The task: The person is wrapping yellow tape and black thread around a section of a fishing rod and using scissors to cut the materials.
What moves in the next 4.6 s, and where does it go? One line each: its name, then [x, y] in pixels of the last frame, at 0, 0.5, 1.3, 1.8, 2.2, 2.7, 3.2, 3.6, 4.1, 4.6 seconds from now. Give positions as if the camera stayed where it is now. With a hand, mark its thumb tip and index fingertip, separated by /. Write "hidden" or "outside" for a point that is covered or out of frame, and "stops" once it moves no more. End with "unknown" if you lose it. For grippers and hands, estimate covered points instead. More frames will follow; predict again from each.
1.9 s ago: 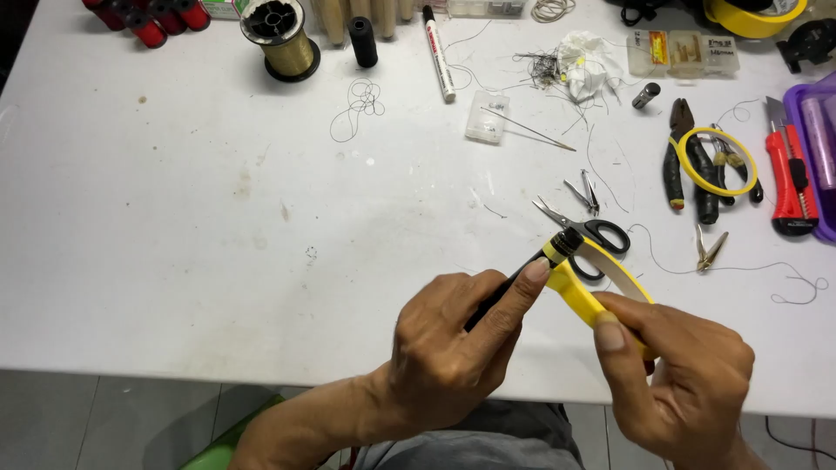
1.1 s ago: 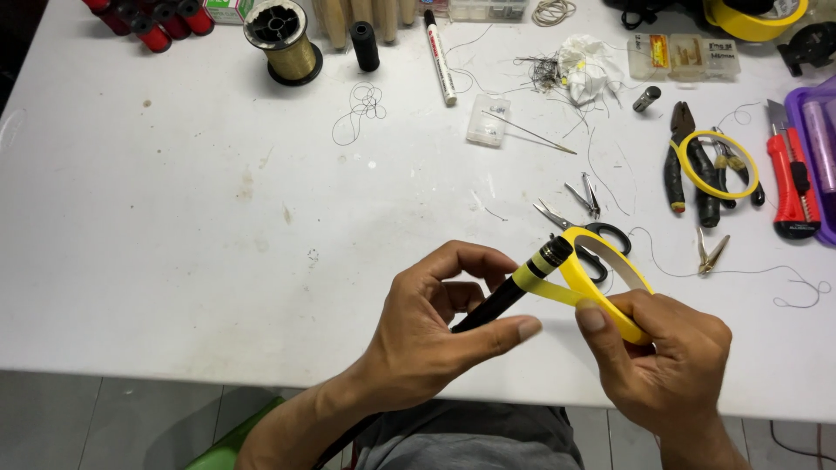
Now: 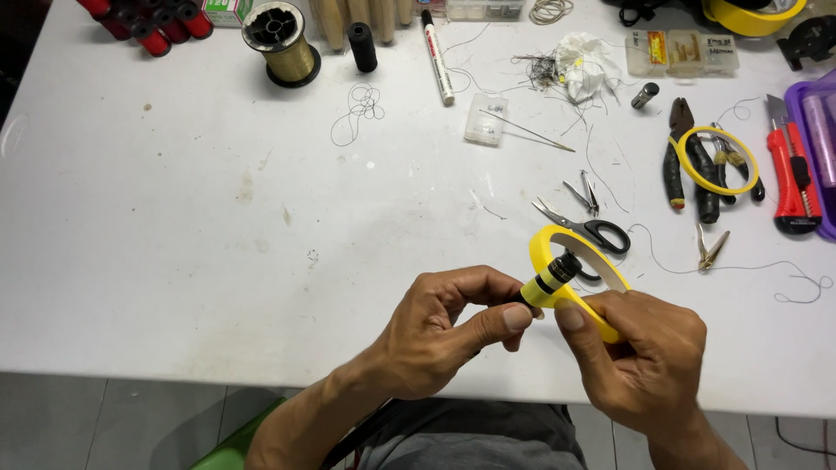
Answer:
black telescopic fishing rod: [522, 299] [471, 351] [466, 347] [467, 351] [461, 353] [441, 386] [438, 386] [448, 386] [491, 304] [471, 340]
yellow tape roll: [579, 281] [556, 290] [526, 279] [528, 282] [520, 282] [477, 338] [474, 334] [490, 325] [577, 294] [585, 274]
right hand: [571, 306]/[578, 337] [558, 298]/[543, 262] [559, 281]/[539, 265] [566, 282]/[545, 263] [566, 287]/[541, 263] [510, 365]/[498, 336] [507, 364]/[491, 338] [532, 348]/[515, 322] [596, 287]/[594, 253] [578, 295]/[590, 320]

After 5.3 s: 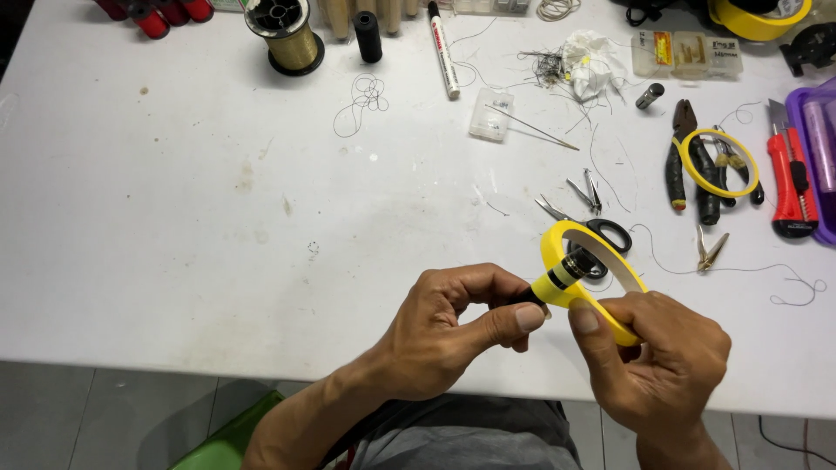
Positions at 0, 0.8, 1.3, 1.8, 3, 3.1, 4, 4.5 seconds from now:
black telescopic fishing rod: [525, 296] [501, 301] [484, 302] [443, 272] [465, 276] [460, 274] [456, 282] [460, 297]
yellow tape roll: [594, 279] [571, 279] [559, 317] [524, 281] [530, 283] [522, 284] [525, 296] [666, 323]
black-handled scissors: [585, 228] [585, 228] [585, 228] [576, 229] [596, 244] [631, 228] [599, 299] [599, 299]
left hand: [538, 315]/[539, 317] [548, 293]/[493, 318] [541, 295]/[537, 301] [496, 262]/[490, 272] [510, 273]/[516, 273] [507, 270]/[514, 271] [504, 280]/[506, 257] [495, 295]/[493, 252]
right hand: [586, 306]/[591, 330] [582, 307]/[564, 293] [598, 303]/[564, 271] [596, 256]/[589, 207] [631, 268]/[586, 222] [663, 270]/[611, 198] [554, 337]/[542, 318] [634, 356]/[645, 344]

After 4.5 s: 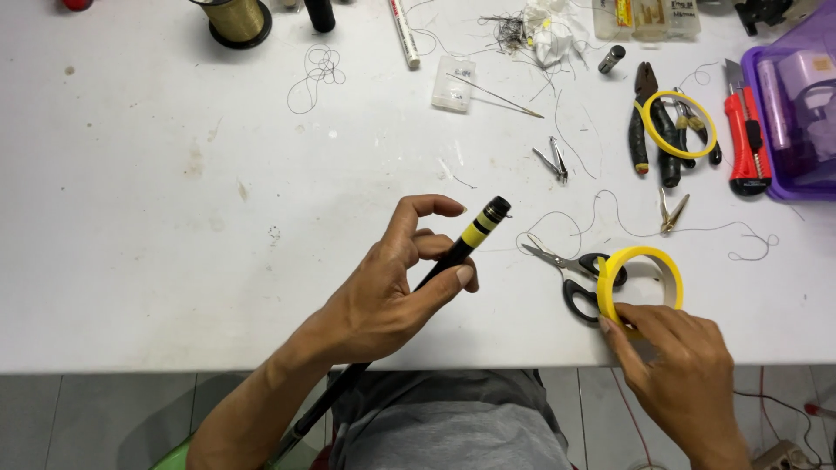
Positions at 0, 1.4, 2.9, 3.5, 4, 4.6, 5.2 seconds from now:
black telescopic fishing rod: [434, 275] [433, 353] [422, 377] [414, 375] stops
yellow tape roll: [640, 290] [620, 301] stops
left hand: [469, 271]/[465, 227] [406, 393]/[421, 396] [439, 388]/[445, 373] [448, 376]/[445, 348] stops
right hand: [610, 325]/[621, 311] [556, 266]/[526, 259] [487, 343]/[469, 315] [491, 336]/[473, 308] [495, 331]/[475, 309] stops

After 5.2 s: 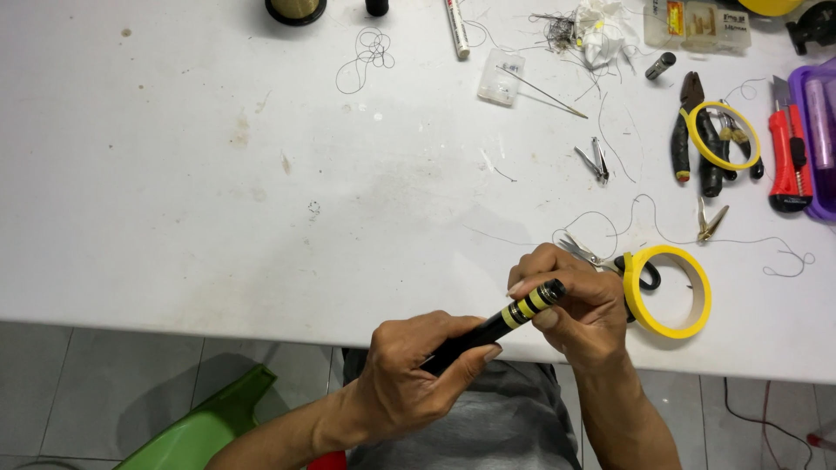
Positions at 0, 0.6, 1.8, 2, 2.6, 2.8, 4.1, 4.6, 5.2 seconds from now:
black telescopic fishing rod: [455, 349] [426, 303] [491, 272] [450, 295] [438, 299] [481, 281] [463, 297] [457, 312] [397, 362]
yellow tape roll: [667, 291] [665, 290] [545, 290] [547, 290] [568, 268] [575, 264] [545, 269] [521, 326] [481, 305]
left hand: [493, 349]/[491, 323] [451, 308]/[451, 275] [482, 289]/[484, 258] [478, 284]/[494, 266] [478, 287]/[485, 262] [479, 293]/[486, 255] [497, 307]/[503, 310] [515, 312]/[507, 321] [261, 466]/[274, 421]
right hand: [543, 316]/[515, 286] [612, 308]/[639, 305] [565, 325]/[539, 306] [567, 325]/[540, 304] [553, 284]/[554, 303] [551, 274]/[576, 315] [532, 294]/[563, 335] [532, 299]/[500, 242] [502, 294]/[477, 278]

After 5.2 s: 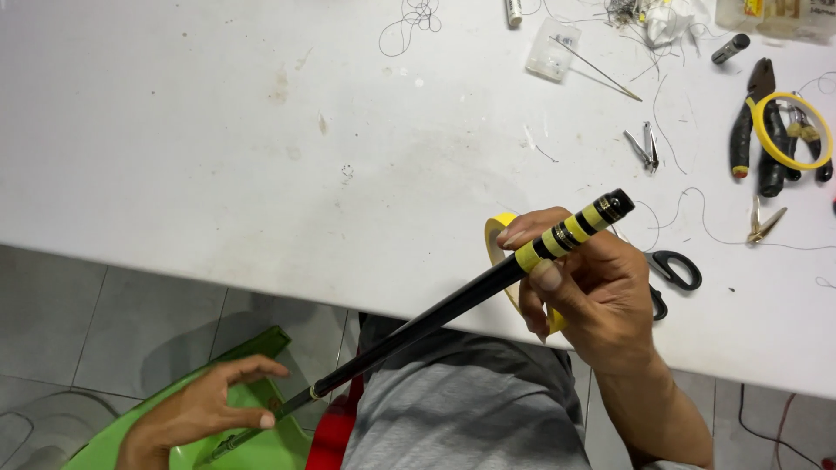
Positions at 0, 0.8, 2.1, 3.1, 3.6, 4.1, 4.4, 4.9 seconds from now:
black telescopic fishing rod: [425, 324] [505, 297] [495, 252] [514, 236] [523, 238] [523, 238] [532, 225] [696, 216]
yellow tape roll: [520, 272] [672, 229] [647, 275] [668, 265] [668, 262] [663, 261] [693, 257] [797, 238]
left hand: [276, 416]/[290, 377] [293, 402]/[308, 395] [494, 268]/[490, 237] [551, 258]/[525, 237] [555, 255]/[536, 235] [555, 253]/[535, 239] [547, 242]/[523, 226] [805, 257]/[766, 179]
right hand: [541, 264]/[514, 248] [788, 169]/[727, 186] [721, 313]/[695, 272] [730, 293]/[723, 270] [716, 298]/[705, 270] [713, 294]/[702, 271] [758, 281]/[756, 256] outside

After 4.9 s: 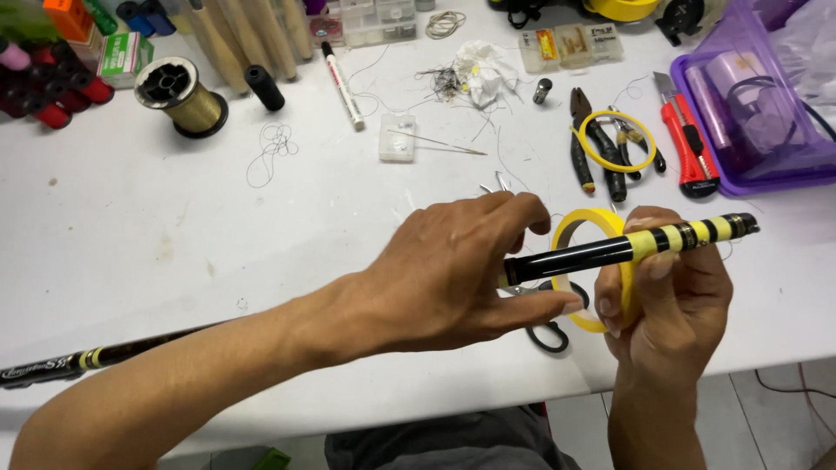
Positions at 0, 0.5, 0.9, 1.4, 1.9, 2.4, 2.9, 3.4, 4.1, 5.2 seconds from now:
black telescopic fishing rod: [512, 272] [523, 174] [494, 128] [507, 101] [503, 114] [422, 159] [521, 114] [524, 130] [515, 115] [514, 113]
yellow tape roll: [592, 269] [573, 236] [570, 165] [570, 167] [576, 167] [566, 164] [559, 168] [546, 187] [537, 148] [528, 151]
black-handled scissors: [546, 320] [546, 320] [546, 320] [546, 320] [546, 320] [546, 320] [546, 320] [546, 320] [575, 328] [660, 281]
left hand: [567, 305]/[532, 236] [549, 177]/[530, 177] [532, 127]/[501, 133] [538, 97]/[504, 131] [545, 111]/[519, 126] [550, 112]/[540, 155] [564, 100]/[531, 143] [545, 135]/[549, 147] [534, 126]/[535, 136] [531, 128]/[535, 137]
right hand: [660, 253]/[635, 228] [602, 198]/[606, 176] [603, 172]/[587, 227] [570, 163]/[567, 220] [580, 162]/[562, 213] [573, 165]/[565, 212] [577, 168]/[554, 208] [568, 182]/[552, 220] [610, 346]/[577, 286] [674, 293]/[647, 233]

